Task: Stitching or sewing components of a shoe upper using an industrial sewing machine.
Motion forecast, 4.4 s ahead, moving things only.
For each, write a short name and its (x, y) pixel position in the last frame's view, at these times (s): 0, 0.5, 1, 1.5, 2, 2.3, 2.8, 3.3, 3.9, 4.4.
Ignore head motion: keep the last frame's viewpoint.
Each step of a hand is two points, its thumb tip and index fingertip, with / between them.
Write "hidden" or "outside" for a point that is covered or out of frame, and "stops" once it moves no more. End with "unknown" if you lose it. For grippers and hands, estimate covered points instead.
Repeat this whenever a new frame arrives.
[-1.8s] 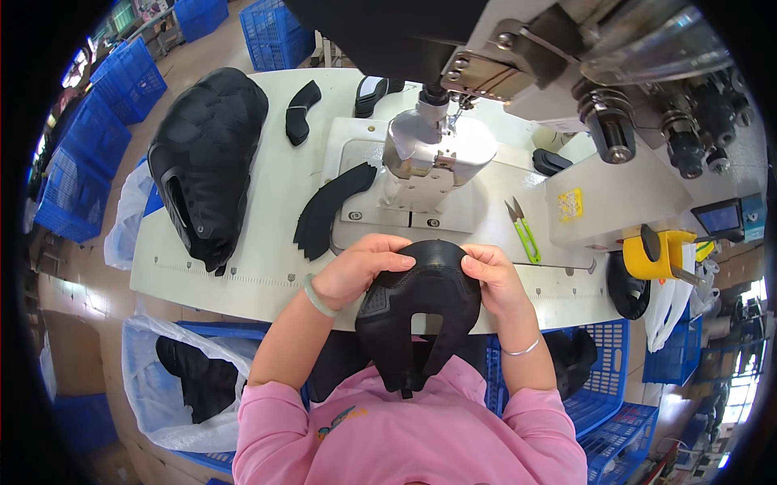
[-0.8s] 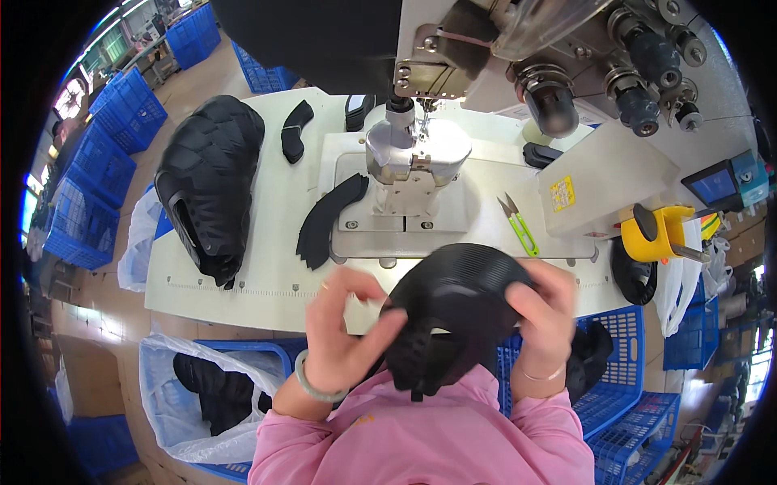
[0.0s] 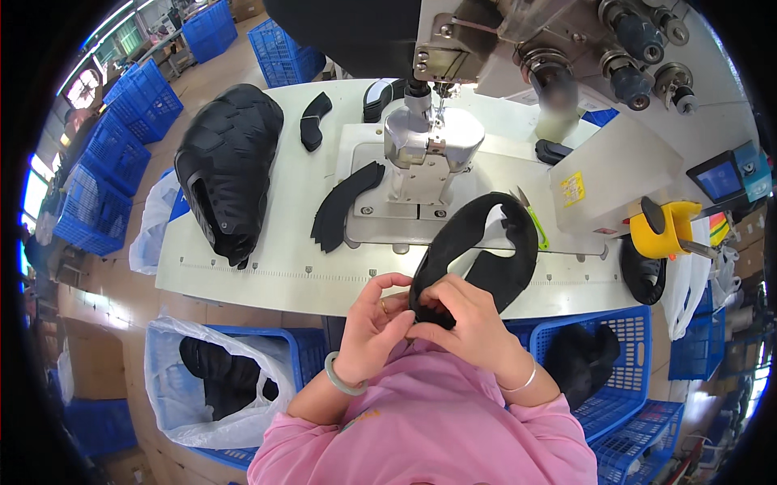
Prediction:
black shoe upper: (483, 267) (479, 275) (483, 275) (498, 256) (471, 291) (469, 295) (460, 293) (499, 240) (449, 262) (437, 273)
left hand: (411, 318)/(409, 278) (407, 322)/(406, 279) (408, 316)/(401, 324) (410, 307)/(409, 299) (416, 343)/(444, 316) (426, 342)/(441, 332) (433, 334)/(430, 336) (432, 306)/(430, 305) (420, 267)/(432, 268) (439, 307)/(436, 294)
right hand: (408, 330)/(425, 301) (420, 321)/(428, 312) (432, 316)/(442, 316) (420, 298)/(432, 294) (444, 321)/(451, 330) (444, 316)/(453, 309) (444, 299)/(450, 300) (436, 279)/(447, 279) (471, 246)/(438, 243) (476, 249)/(439, 262)

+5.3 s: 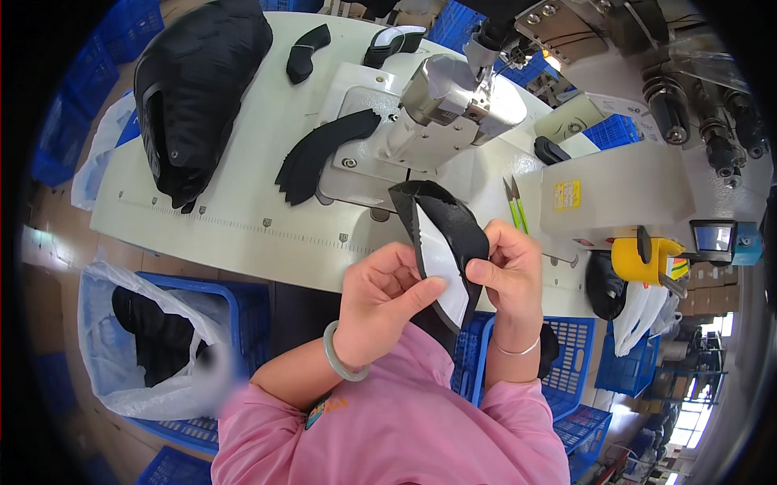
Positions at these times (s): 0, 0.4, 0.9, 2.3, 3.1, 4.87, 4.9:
black shoe upper: (442, 249) (437, 257) (438, 255) (400, 289) (405, 303) (424, 297) (424, 298)
green-handled thread snips: (516, 206) (516, 206) (516, 206) (516, 206) (516, 206) (468, 296) (468, 297)
left hand: (438, 283)/(432, 271) (435, 287)/(426, 275) (434, 288)/(424, 273) (375, 245)/(380, 209) (402, 261)/(407, 226) (397, 246)/(411, 245) (400, 246)/(410, 245)
right hand: (464, 266)/(477, 260) (460, 266)/(473, 260) (457, 267)/(472, 261) (410, 253)/(419, 247) (431, 262)/(424, 268) (453, 298)/(470, 301) (453, 297)/(470, 302)

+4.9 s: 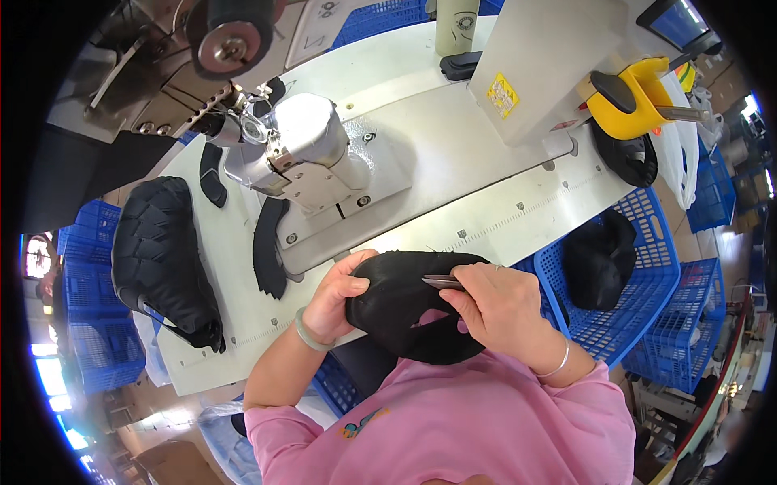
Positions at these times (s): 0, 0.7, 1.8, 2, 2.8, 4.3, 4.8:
black shoe upper: (419, 306) (419, 308) (418, 320) (418, 320) (417, 323) (420, 302) (419, 302)
green-handled thread snips: (454, 284) (448, 288) (447, 291) (460, 283) (459, 288) (440, 294) (441, 294)
left hand: (364, 280)/(380, 267) (363, 293)/(372, 284) (360, 292)/(375, 289) (360, 292)/(370, 292) (360, 296)/(367, 296) (375, 296)/(365, 297) (373, 291)/(363, 292)
right hand: (444, 290)/(462, 284) (437, 298)/(462, 296) (440, 300)/(463, 295) (447, 294)/(472, 289) (449, 300)/(470, 292) (431, 303)/(452, 300) (432, 303)/(453, 298)

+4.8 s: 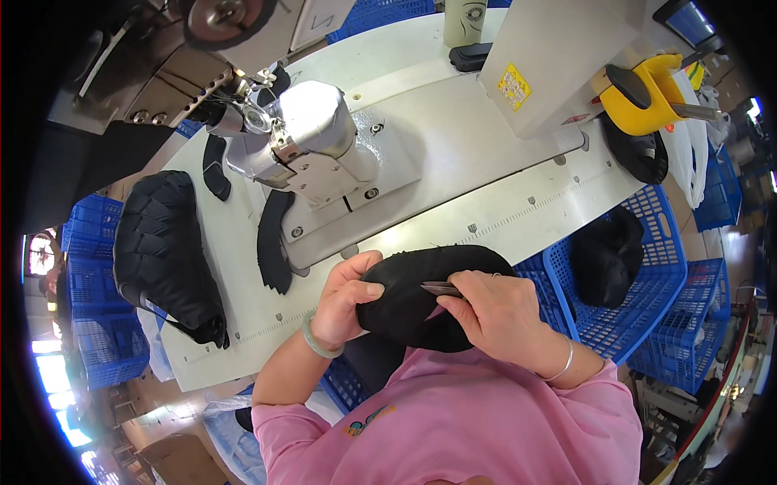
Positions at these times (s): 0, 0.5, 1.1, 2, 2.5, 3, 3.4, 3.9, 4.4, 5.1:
black shoe upper: (427, 297) (429, 292) (430, 293) (430, 291) (435, 285) (422, 303) (422, 306) (418, 313) stops
green-handled thread snips: (450, 290) (450, 284) (436, 294) (436, 293) (446, 273) (438, 282) (436, 285) (440, 286) (438, 286) (436, 294)
left hand: (380, 286)/(370, 287) (385, 285)/(374, 286) (386, 288)/(368, 291) (383, 286)/(373, 287) (388, 252)/(403, 252) (387, 256)/(407, 265) (393, 260)/(408, 272) (394, 260)/(411, 276) stops
right hand: (441, 299)/(462, 294) (438, 296)/(459, 292) (430, 304)/(449, 296) (426, 305)/(450, 298) (431, 285)/(453, 279) (429, 291)/(448, 283) (426, 293)/(447, 289) (433, 295)/(455, 292) (429, 297)/(453, 294) (433, 305)/(452, 297)

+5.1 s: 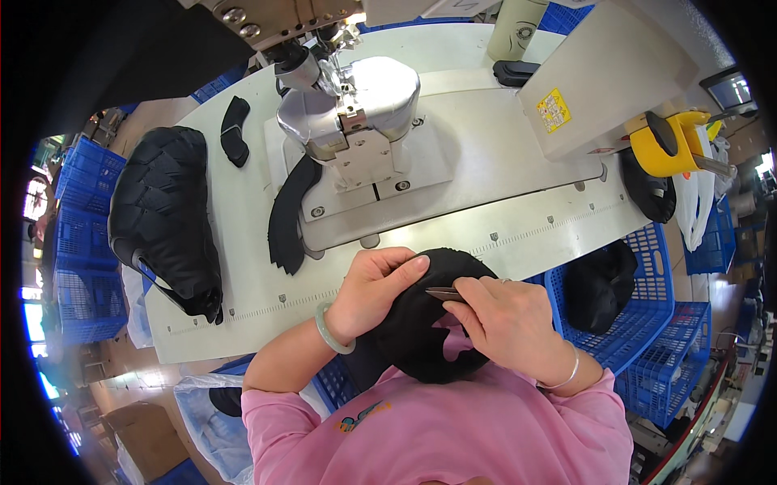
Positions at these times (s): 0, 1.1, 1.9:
right hand: (449, 305)/(469, 300) (439, 305)/(450, 292) (431, 303)/(452, 296)

